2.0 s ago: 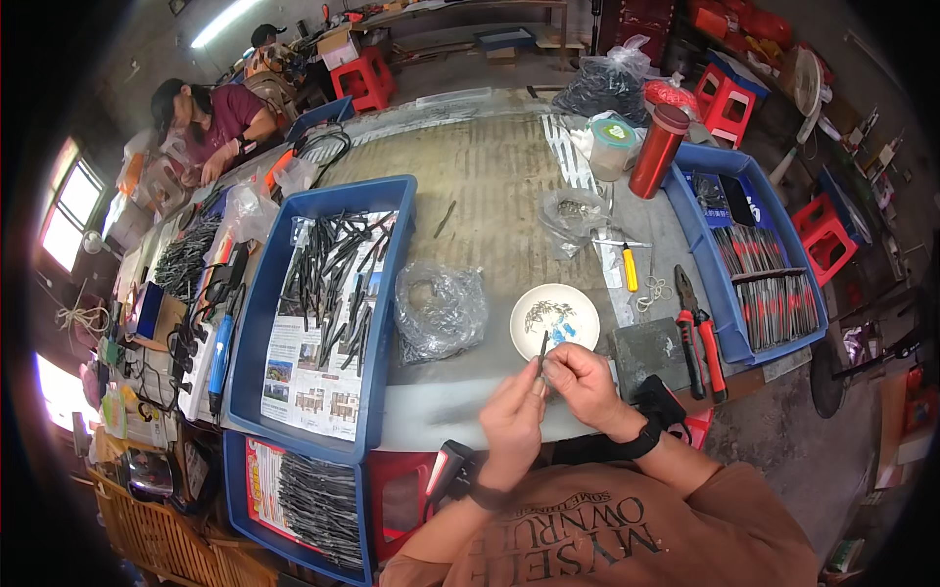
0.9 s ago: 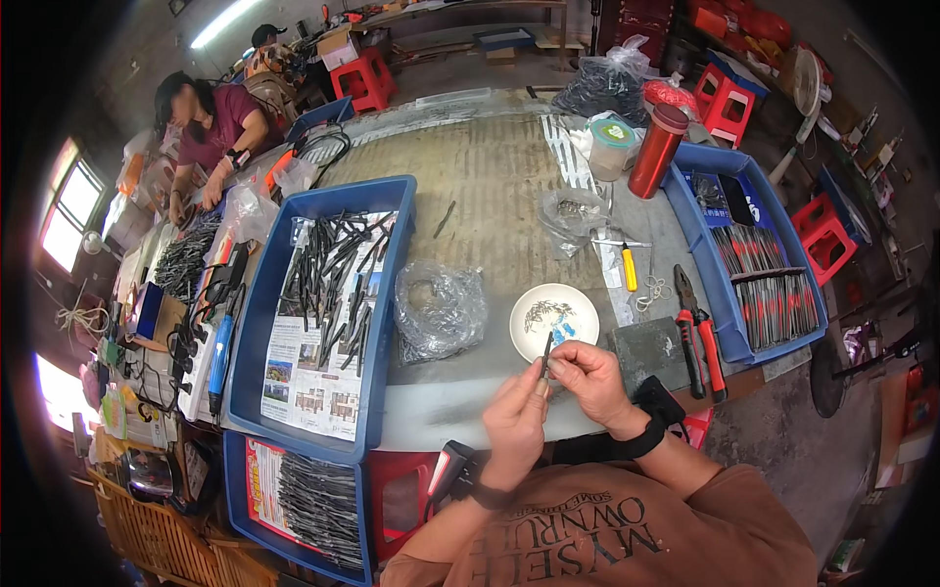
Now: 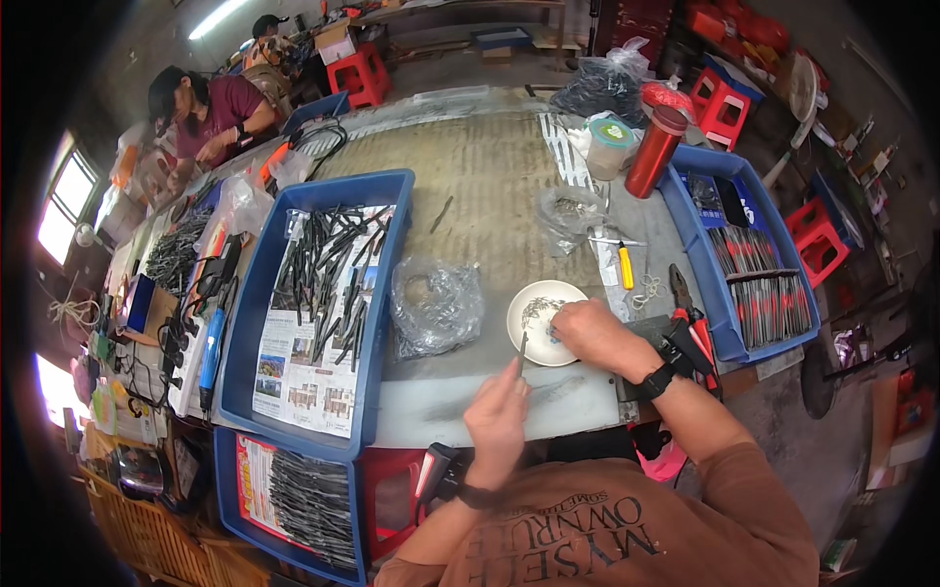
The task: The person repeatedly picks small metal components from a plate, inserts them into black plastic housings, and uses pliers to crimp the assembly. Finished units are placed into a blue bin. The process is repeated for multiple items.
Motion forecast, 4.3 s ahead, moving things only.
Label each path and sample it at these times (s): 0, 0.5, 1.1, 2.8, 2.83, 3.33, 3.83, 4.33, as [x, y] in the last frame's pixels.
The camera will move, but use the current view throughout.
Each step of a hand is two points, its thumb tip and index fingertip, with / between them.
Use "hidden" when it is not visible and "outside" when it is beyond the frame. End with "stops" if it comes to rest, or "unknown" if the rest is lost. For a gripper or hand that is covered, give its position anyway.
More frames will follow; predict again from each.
thin black plastic housing: [521, 354] [518, 353] [519, 350] [543, 352] stops
left hand: [522, 385]/[516, 359] [517, 384]/[512, 358] [518, 381]/[512, 354] [539, 387]/[536, 357] [539, 387]/[536, 358] unknown
right hand: [563, 332]/[566, 330] [557, 331]/[560, 331] [546, 343]/[547, 342] [552, 347]/[547, 350] [551, 347]/[547, 352] [555, 341]/[558, 336] [556, 336]/[554, 346] [546, 362]/[551, 363]

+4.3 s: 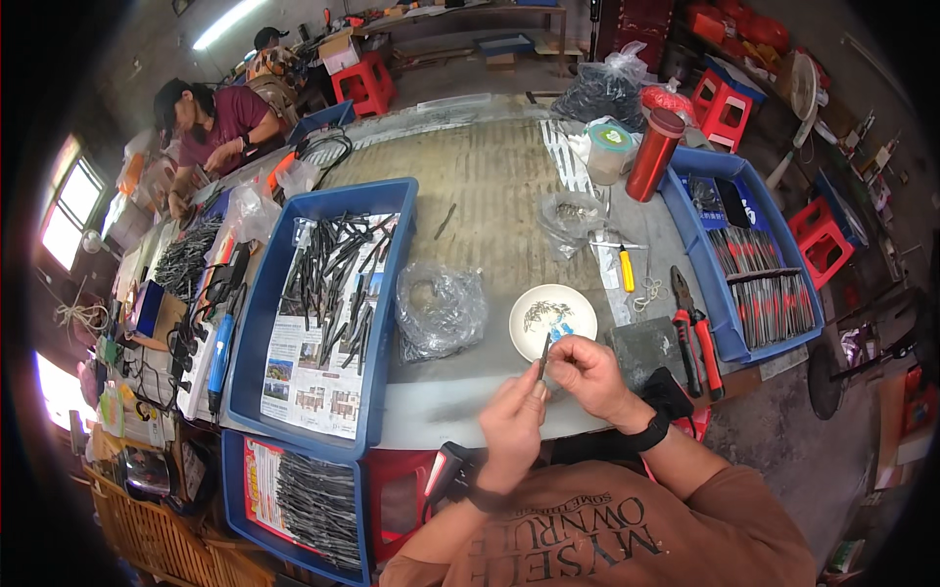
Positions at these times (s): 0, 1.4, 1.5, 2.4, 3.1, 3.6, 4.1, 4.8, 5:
thin black plastic housing: [545, 355] [574, 363] [580, 364] [529, 400] [563, 388] [582, 371] [618, 352] [656, 330] [658, 328]
red and black pliers: [692, 330] [692, 330] [692, 330] [692, 330] [690, 324] [687, 326] [728, 325] [703, 342] [722, 331]
left hand: [542, 389]/[539, 362] [562, 393]/[565, 367] [566, 396]/[568, 372] [502, 424]/[518, 404] [536, 412]/[554, 394] [565, 394]/[570, 378] [610, 371]/[611, 362] [651, 339]/[653, 329] [652, 341]/[656, 330]
right hand: [546, 364]/[552, 364] [570, 373]/[576, 372] [573, 373]/[578, 373] [607, 365]/[605, 370] [697, 363]/[707, 343] [691, 383]/[700, 340] [738, 382]/[735, 332] [720, 416]/[734, 348] [737, 408]/[752, 340]

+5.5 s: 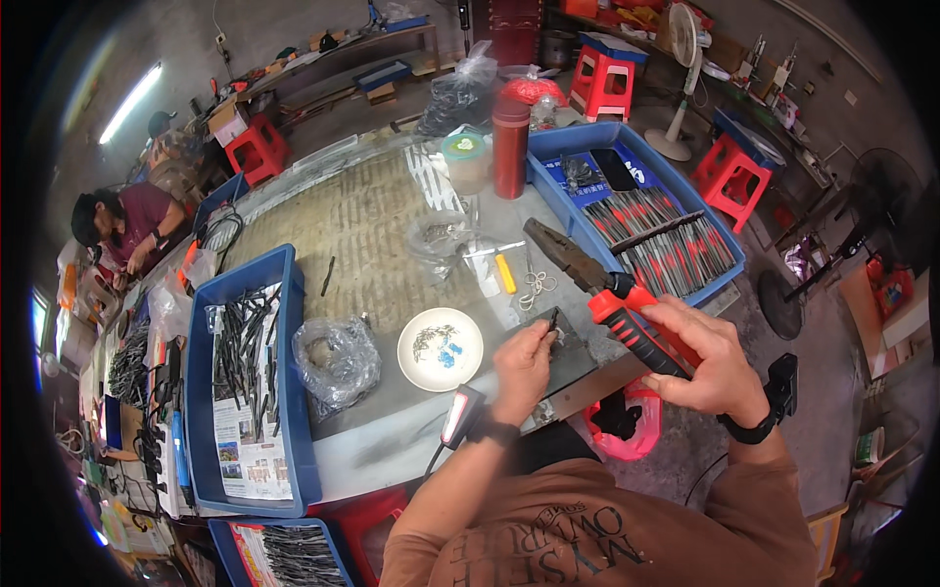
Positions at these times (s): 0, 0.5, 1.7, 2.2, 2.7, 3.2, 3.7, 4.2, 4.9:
thin black plastic housing: [552, 321] [555, 324] [505, 346] [499, 381] [459, 404] [418, 413] [276, 528] outside hidden
red and black pliers: [614, 299] [609, 301] [591, 310] [599, 314] stops
left hand: [549, 335]/[549, 323] [555, 337]/[552, 328] [516, 367]/[518, 351] [505, 400]/[506, 389] [460, 427]/[452, 420] [416, 449]/[406, 443] [288, 538]/[280, 536] [299, 586]/outside [245, 472]/[241, 464]
right hand: [656, 377]/[648, 314] [652, 381]/[643, 323] [603, 351]/[609, 324] [504, 383]/[510, 378] [465, 405]/[471, 408] [427, 410]/[441, 417] [437, 386]/[435, 386] [451, 400]/[452, 401] [463, 419]/[465, 418]

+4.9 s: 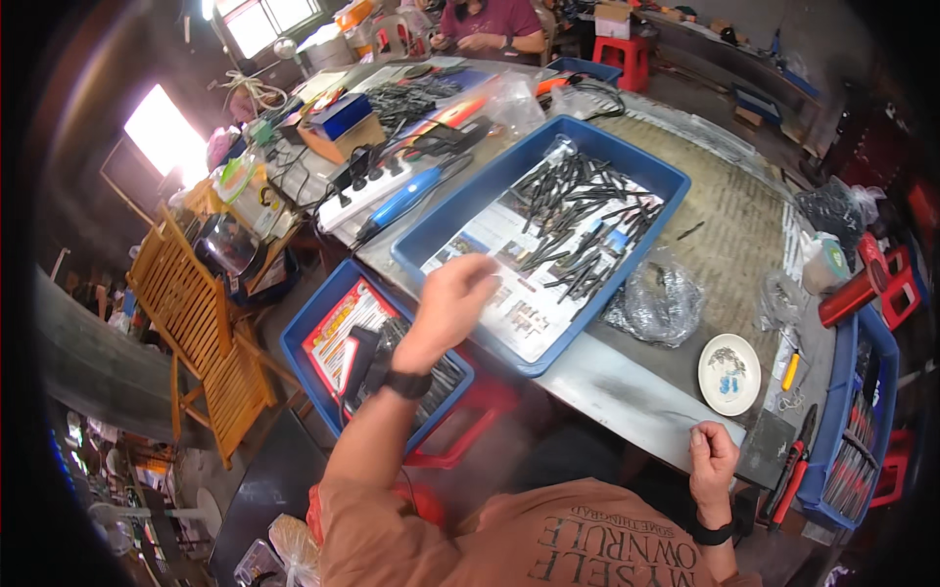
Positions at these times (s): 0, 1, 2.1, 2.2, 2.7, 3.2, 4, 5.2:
thin black plastic housing: hidden hidden [673, 418] [672, 419] [662, 406] [657, 411] [660, 416] [702, 404]
left hand: [491, 282]/[490, 272] [523, 268]/[526, 266] [676, 420]/[679, 405] [676, 420]/[679, 407] [668, 405]/[671, 403] [660, 412]/[666, 406] [664, 417]/[667, 412] [699, 412]/[704, 401]
right hand: [696, 435]/[694, 435] [698, 445]/[698, 444] [684, 443]/[673, 440] [684, 443]/[672, 439] [719, 376]/[717, 375] [708, 374]/[706, 371] [711, 372]/[710, 374] [710, 407]/[702, 408]

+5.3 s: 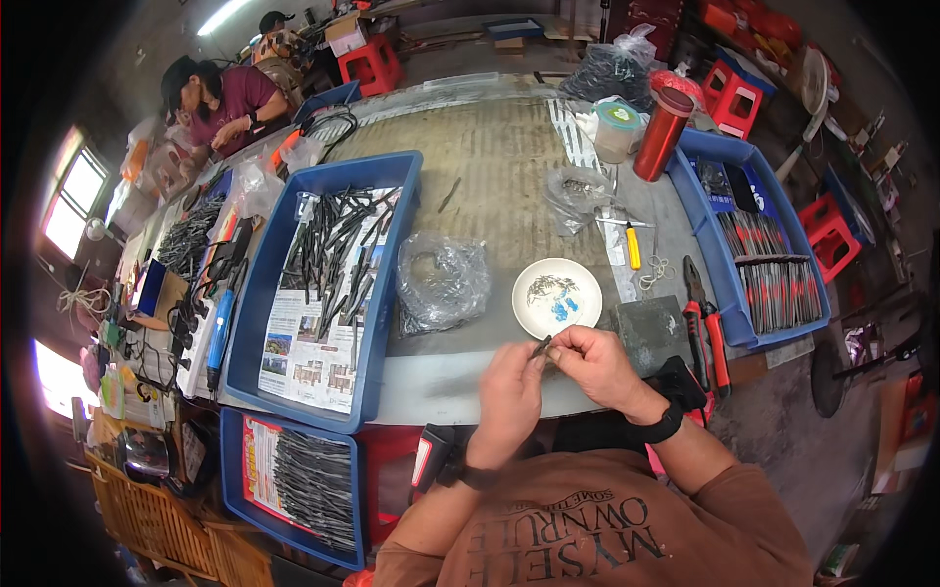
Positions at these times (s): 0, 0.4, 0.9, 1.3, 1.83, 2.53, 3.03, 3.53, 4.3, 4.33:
left hand: [540, 357]/[538, 347] [547, 361]/[544, 351] [547, 365]/[549, 353] [550, 368]/[550, 356] [547, 372]/[548, 360] [547, 372]/[550, 360] [548, 372]/[552, 361] [535, 370]/[539, 363] [521, 367]/[525, 360] [523, 368]/[527, 361]
right hand: [554, 352]/[550, 352] [564, 354]/[564, 353] [568, 352]/[569, 348] [569, 354]/[570, 350] [559, 358]/[560, 353] [561, 349]/[555, 350] [566, 341]/[560, 349] [581, 340]/[580, 334] [574, 280]/[576, 281] [574, 281]/[575, 281]

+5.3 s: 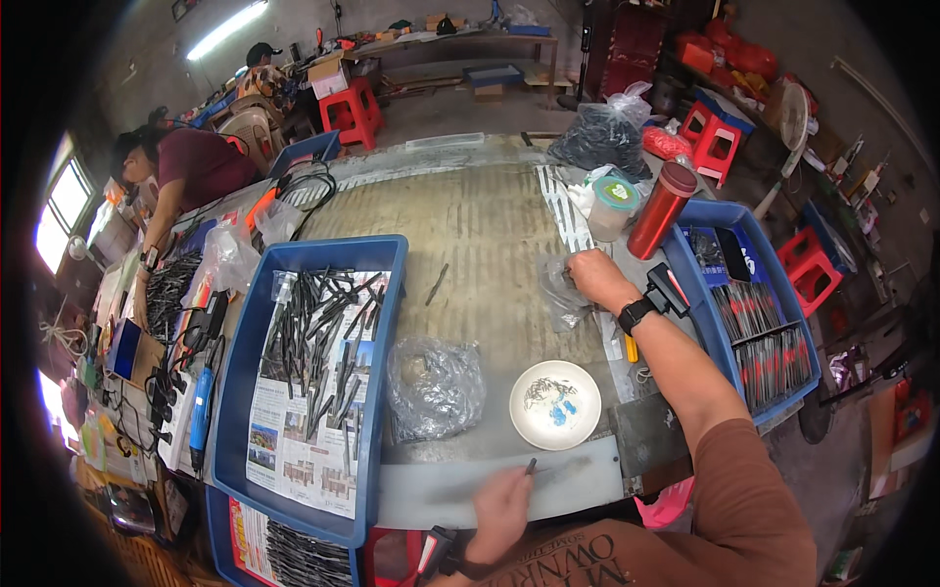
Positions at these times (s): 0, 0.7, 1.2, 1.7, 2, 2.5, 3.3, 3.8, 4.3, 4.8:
thin black plastic housing: [529, 468] [538, 464] [545, 458] [545, 459] [543, 459] [544, 460] [543, 454] [528, 443] [529, 452] [539, 454]
left hand: [525, 478]/[527, 472] [535, 473]/[535, 464] [540, 472]/[541, 460] [541, 473]/[542, 462] [538, 474]/[540, 463] [539, 472]/[539, 461] [539, 466]/[539, 455] stops
right hand: [577, 273]/[578, 275] [580, 281]/[576, 282] [582, 281]/[578, 281] [579, 276]/[578, 277] [578, 280]/[580, 282] [576, 281]/[579, 281] [581, 271]/[578, 271] [596, 314]/[594, 311] [559, 445]/[556, 439] [556, 449]/[554, 446]

